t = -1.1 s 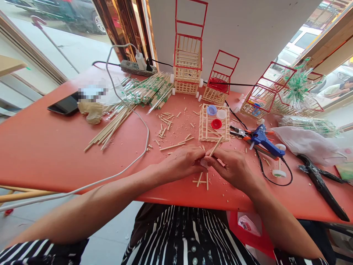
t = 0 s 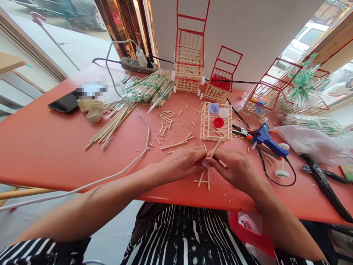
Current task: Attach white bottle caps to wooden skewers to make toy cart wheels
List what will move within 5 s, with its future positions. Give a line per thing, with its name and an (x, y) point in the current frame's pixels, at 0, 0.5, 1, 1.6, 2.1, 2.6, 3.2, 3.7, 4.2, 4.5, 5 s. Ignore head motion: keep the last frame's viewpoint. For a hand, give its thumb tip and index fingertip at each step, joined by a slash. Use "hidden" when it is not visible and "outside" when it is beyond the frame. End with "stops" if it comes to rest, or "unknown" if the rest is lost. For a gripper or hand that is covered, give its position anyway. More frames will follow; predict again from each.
wooden skewer: (216, 148) (216, 148) (215, 150) (215, 150) (214, 150) (215, 149) (223, 145) (225, 147) (229, 145) (246, 134) (249, 130)
white bottle cap: (206, 163) (206, 163) (206, 164) (206, 164) (206, 164) (206, 162) (207, 160) (206, 160) (209, 160) (220, 151) (231, 147)
left hand: (205, 166)/(202, 166) (206, 166)/(203, 166) (205, 167)/(202, 166) (205, 167)/(204, 165) (206, 167)/(204, 165) (209, 163)/(204, 164) (210, 170)/(206, 162) (211, 164)/(206, 162) (211, 170)/(210, 160) (209, 148)/(206, 150) (206, 145)/(198, 152)
right hand: (207, 159)/(209, 164) (207, 159)/(209, 165) (207, 160)/(210, 165) (207, 160)/(210, 165) (207, 160)/(210, 165) (207, 159)/(210, 163) (210, 155)/(212, 161) (211, 156)/(210, 158) (213, 153)/(212, 156) (230, 140)/(228, 147) (236, 137)/(237, 144)

